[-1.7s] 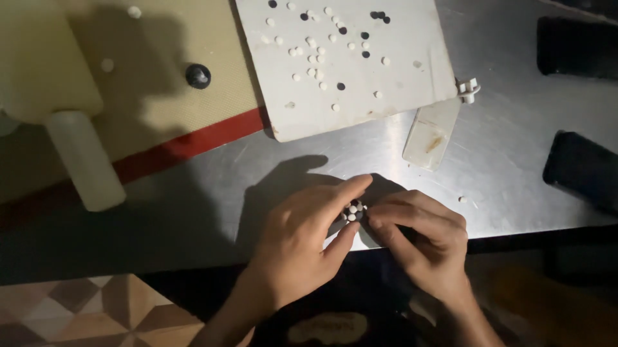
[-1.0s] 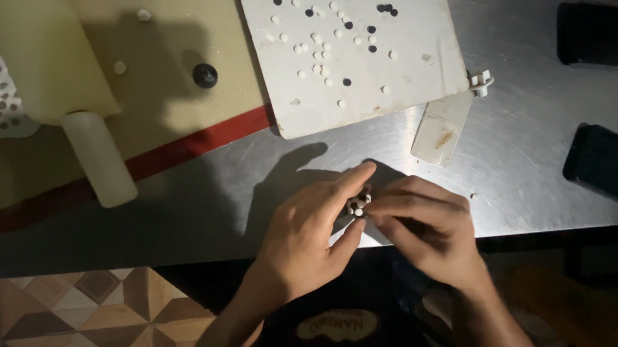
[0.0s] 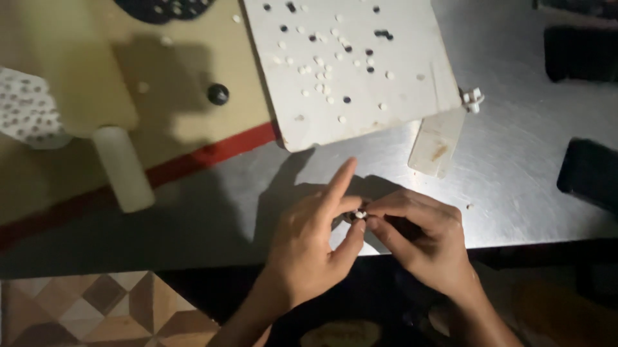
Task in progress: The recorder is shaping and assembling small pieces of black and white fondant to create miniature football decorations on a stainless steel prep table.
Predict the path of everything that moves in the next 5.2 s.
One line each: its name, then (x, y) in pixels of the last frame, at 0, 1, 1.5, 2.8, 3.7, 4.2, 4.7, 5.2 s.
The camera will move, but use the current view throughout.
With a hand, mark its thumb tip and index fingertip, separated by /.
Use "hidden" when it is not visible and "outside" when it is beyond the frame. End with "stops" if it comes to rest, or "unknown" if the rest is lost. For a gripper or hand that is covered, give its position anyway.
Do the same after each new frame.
miniature black and white fondant football: (358, 214) (349, 209) hidden hidden (343, 203) (347, 201) stops
left hand: (361, 225)/(347, 155) (344, 223)/(358, 171) (341, 222)/(357, 176) (344, 224)/(359, 183) (346, 213)/(350, 170) (353, 210)/(352, 169) stops
right hand: (372, 222)/(369, 210) (324, 37)/(318, 24) (352, 50)/(351, 47) (364, 111)/(376, 109) (377, 222)/(373, 216) (374, 214)/(372, 207) (382, 213)/(380, 197) (377, 221)/(372, 207)

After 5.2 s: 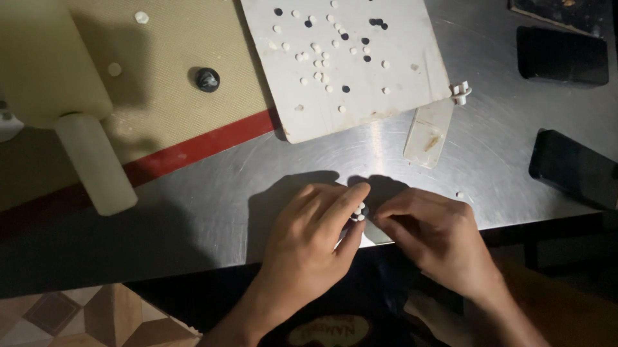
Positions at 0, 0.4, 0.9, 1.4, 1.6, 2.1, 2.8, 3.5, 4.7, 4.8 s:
right hand: (382, 229)/(377, 216) (370, 214)/(376, 206) (370, 216)/(371, 207) (368, 216)/(368, 208) (368, 217)/(369, 208) (364, 211)/(368, 202) (369, 215)/(373, 206) (372, 211)/(375, 197) (322, 62)/(321, 55) (327, 62)/(326, 56)

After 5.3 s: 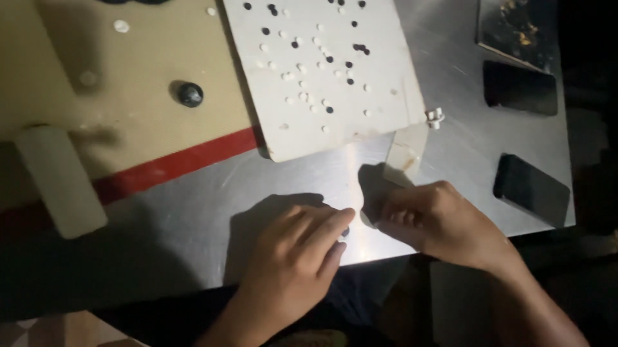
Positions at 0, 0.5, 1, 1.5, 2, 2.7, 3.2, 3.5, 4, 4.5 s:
miniature black and white fondant football: (345, 231) (346, 231) (345, 232) (344, 236) (344, 234) (342, 233) (341, 234) (351, 253) (373, 256) (405, 298)
left hand: (341, 243)/(349, 209) (343, 241)/(350, 208) (345, 244)/(351, 208) (349, 246)/(354, 211) (346, 241)/(353, 209) (343, 243)/(350, 209) (345, 246)/(352, 211) (347, 259)/(368, 225) (369, 305)/(380, 261) (402, 325)/(422, 305)
right hand: (381, 230)/(376, 218) (377, 227)/(381, 218) (394, 228)/(383, 217) (364, 234)/(358, 235) (356, 232)/(351, 232) (354, 232)/(347, 228) (355, 233)/(351, 228) (353, 263)/(346, 223) (371, 280)/(367, 241) (400, 305)/(379, 265)

